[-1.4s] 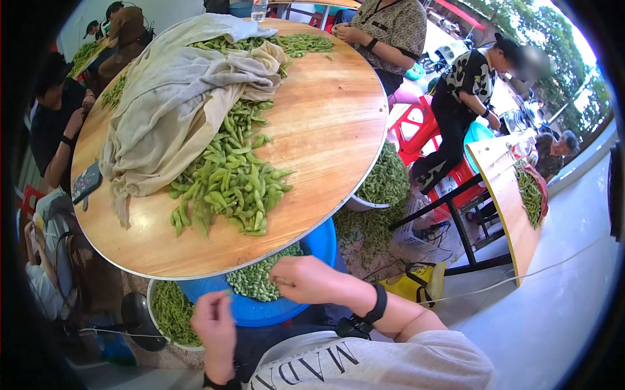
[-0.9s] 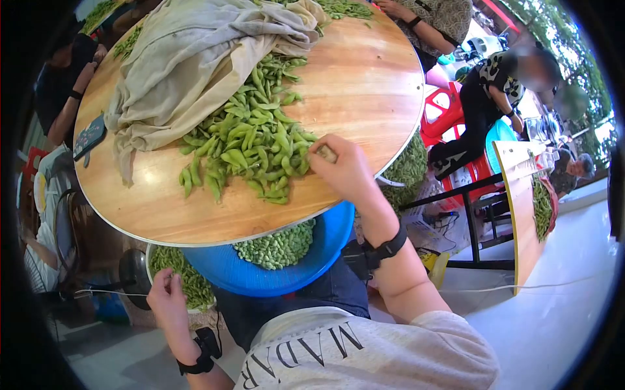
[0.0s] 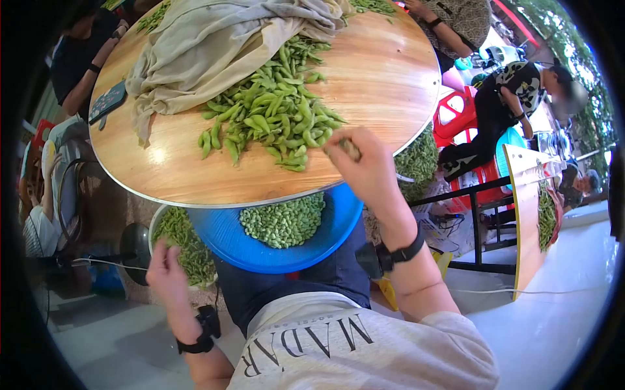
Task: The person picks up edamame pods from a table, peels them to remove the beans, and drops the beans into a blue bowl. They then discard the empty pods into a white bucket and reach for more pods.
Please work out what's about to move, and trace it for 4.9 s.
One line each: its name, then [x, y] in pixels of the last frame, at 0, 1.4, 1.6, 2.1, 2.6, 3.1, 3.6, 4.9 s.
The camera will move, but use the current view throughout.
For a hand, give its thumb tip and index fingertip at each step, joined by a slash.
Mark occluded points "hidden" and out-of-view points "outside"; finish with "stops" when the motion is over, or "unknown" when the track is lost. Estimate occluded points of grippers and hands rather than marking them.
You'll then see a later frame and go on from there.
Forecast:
green edamame pod: [327, 146] [293, 210] [286, 215] [283, 231] [197, 251] hidden hidden hidden
green edamame pod: hidden hidden hidden hidden hidden [325, 136] [337, 139] [292, 214]
left hand: [174, 252]/[166, 238] [289, 217]/[289, 212] [284, 218]/[286, 220] [274, 235]/[280, 240] [191, 251]/[192, 247] [215, 233]/[213, 222] [322, 168]/[320, 155] [292, 212]/[293, 208]
right hand: [328, 150]/[332, 144] [298, 197]/[297, 211] [294, 207]/[293, 218] [285, 242]/[282, 228] [312, 220]/[307, 204] [331, 125]/[345, 127] [340, 130]/[345, 134] [294, 203]/[302, 211]

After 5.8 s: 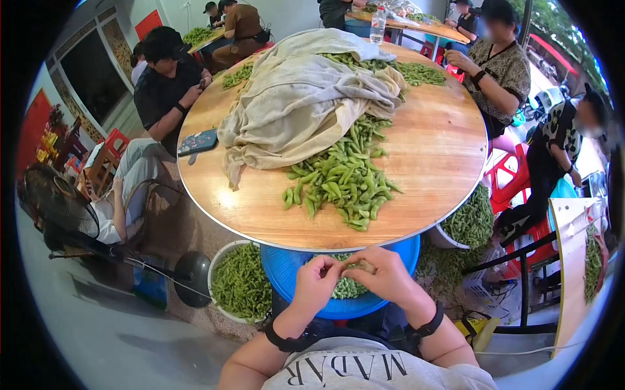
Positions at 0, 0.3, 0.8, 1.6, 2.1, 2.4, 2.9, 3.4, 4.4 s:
green edamame pod: [393, 186] [393, 186] [393, 183] [353, 255] [343, 261] [341, 257] [342, 263] [343, 276] hidden
left hand: [339, 264]/[340, 268] [340, 276]/[341, 278] [236, 268]/[235, 261] [349, 267]/[349, 257] [343, 268]/[343, 261] [337, 263]/[339, 256] [331, 262]/[336, 268] [334, 278]/[335, 281] [287, 204]/[281, 197]
right hand: [348, 271]/[353, 261] [357, 275]/[353, 273] [403, 188]/[406, 184] [367, 245]/[360, 263] [349, 254]/[348, 267] [348, 252]/[347, 265] [343, 271]/[350, 262] [350, 275]/[349, 268] [328, 278]/[328, 270]

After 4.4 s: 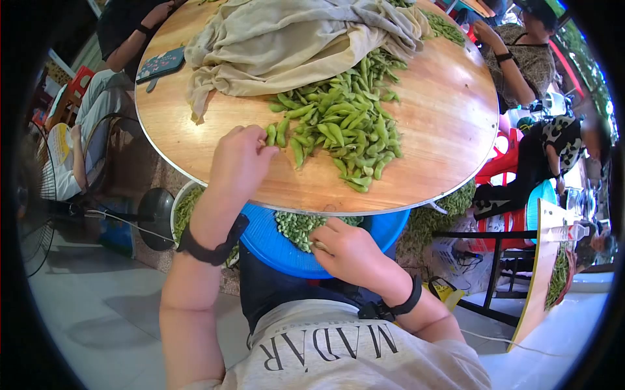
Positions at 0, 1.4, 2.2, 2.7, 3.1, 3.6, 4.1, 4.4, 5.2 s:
green edamame pod: [263, 140] [316, 234] [324, 252] [310, 254] hidden hidden hidden hidden hidden
green edamame pod: [271, 135] [271, 135] [271, 135] [271, 135] [271, 135] [275, 177] [318, 256] [317, 262] [321, 258]
left hand: [268, 147]/[261, 137] [308, 246]/[311, 239] [318, 251]/[320, 256] [311, 255]/[307, 254] [245, 172]/[238, 154] [270, 180]/[270, 174] [310, 261]/[311, 253] [312, 267]/[312, 261] [313, 254]/[314, 258]
right hand: [317, 251]/[318, 241] [324, 236]/[322, 246] [333, 252]/[332, 240] [338, 256]/[335, 247] [344, 251]/[342, 238] [343, 249]/[335, 243] [333, 246]/[326, 265] [327, 252]/[322, 270] [326, 259]/[332, 259]

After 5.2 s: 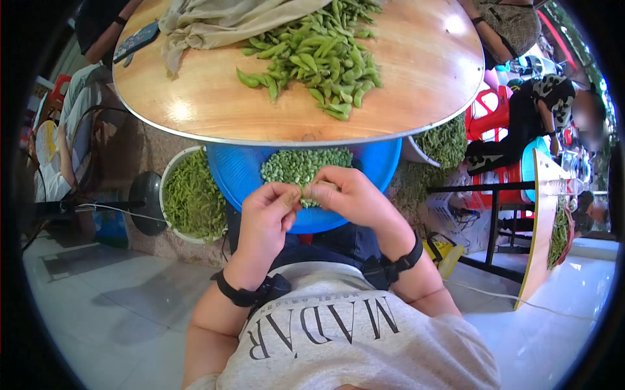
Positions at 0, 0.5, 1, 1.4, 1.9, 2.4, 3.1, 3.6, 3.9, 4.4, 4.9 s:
green edamame pod: [304, 193] [241, 208] hidden hidden hidden hidden hidden hidden hidden hidden hidden
green edamame pod: [247, 79] [247, 79] [250, 80] [280, 148] [296, 184] [289, 180] [307, 191] [308, 200] [301, 189] [279, 188] hidden
left hand: [294, 190]/[296, 194] [255, 208]/[251, 196] [240, 84]/[243, 73] [275, 159]/[274, 149] [288, 195]/[287, 183] [281, 189]/[284, 187] [301, 191]/[305, 194] [308, 202]/[310, 205] [302, 194]/[293, 179] [273, 190]/[274, 183] [238, 84]/[241, 70]
right hand: [309, 193]/[316, 195] [308, 197]/[307, 188] [363, 166]/[353, 169] [335, 157]/[321, 175] [307, 169]/[302, 191] [296, 179]/[296, 194] [321, 192]/[322, 184] [324, 196]/[329, 192] [327, 185]/[332, 180] [314, 186]/[314, 184] [325, 178]/[325, 171]

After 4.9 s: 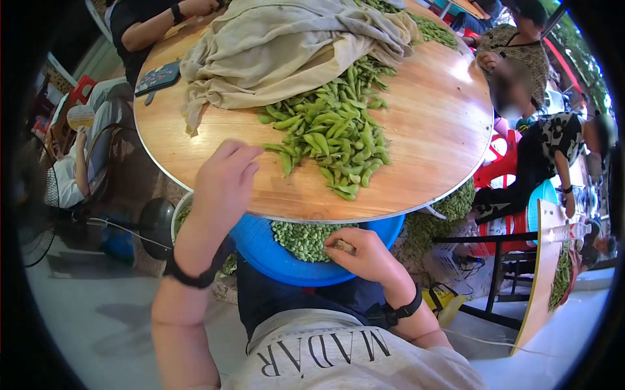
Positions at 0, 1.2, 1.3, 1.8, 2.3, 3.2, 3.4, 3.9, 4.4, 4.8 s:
green edamame pod: [274, 147] [287, 245] [288, 241] [304, 250] [305, 245] [316, 252] [313, 255] [314, 253] [311, 255] [210, 248]
left hand: [255, 165]/[258, 152] [295, 255]/[296, 241] [293, 255]/[294, 241] [301, 260]/[300, 251] [302, 253]/[304, 250] [305, 252]/[309, 255] [304, 251]/[308, 256] [306, 259]/[308, 255] [306, 257]/[308, 246] [213, 245]/[210, 236]
right hand: [330, 252]/[331, 245] [318, 249]/[310, 259] [331, 246]/[318, 255] [313, 245]/[309, 260] [312, 245]/[311, 253] [318, 265]/[324, 263] [317, 265]/[324, 263] [326, 247]/[326, 242] [318, 260]/[316, 251] [340, 241]/[340, 234]

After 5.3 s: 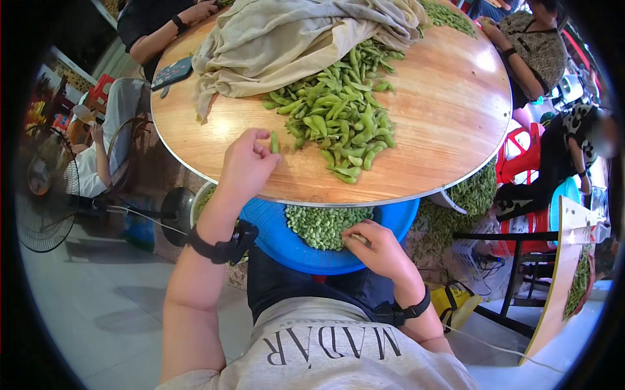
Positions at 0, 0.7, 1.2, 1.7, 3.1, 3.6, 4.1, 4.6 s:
green edamame pod: [274, 143] [298, 233] [296, 236] [305, 237] [279, 238] hidden hidden hidden
green edamame pod: [299, 142] [299, 142] [299, 142] [299, 142] [299, 142] [299, 142] [294, 141] [306, 220]
left hand: [276, 156]/[269, 139] [295, 245]/[296, 230] [293, 243]/[292, 232] [297, 238]/[303, 239] [268, 237]/[265, 223] [237, 242]/[235, 237] [286, 132]/[290, 122] [298, 227]/[304, 217]
right hand: [349, 241]/[347, 236] [306, 227]/[307, 247] [302, 230]/[303, 245] [315, 243]/[314, 245] [303, 241]/[303, 233] [334, 234]/[336, 224] [346, 238]/[347, 230] [317, 211]/[313, 234]

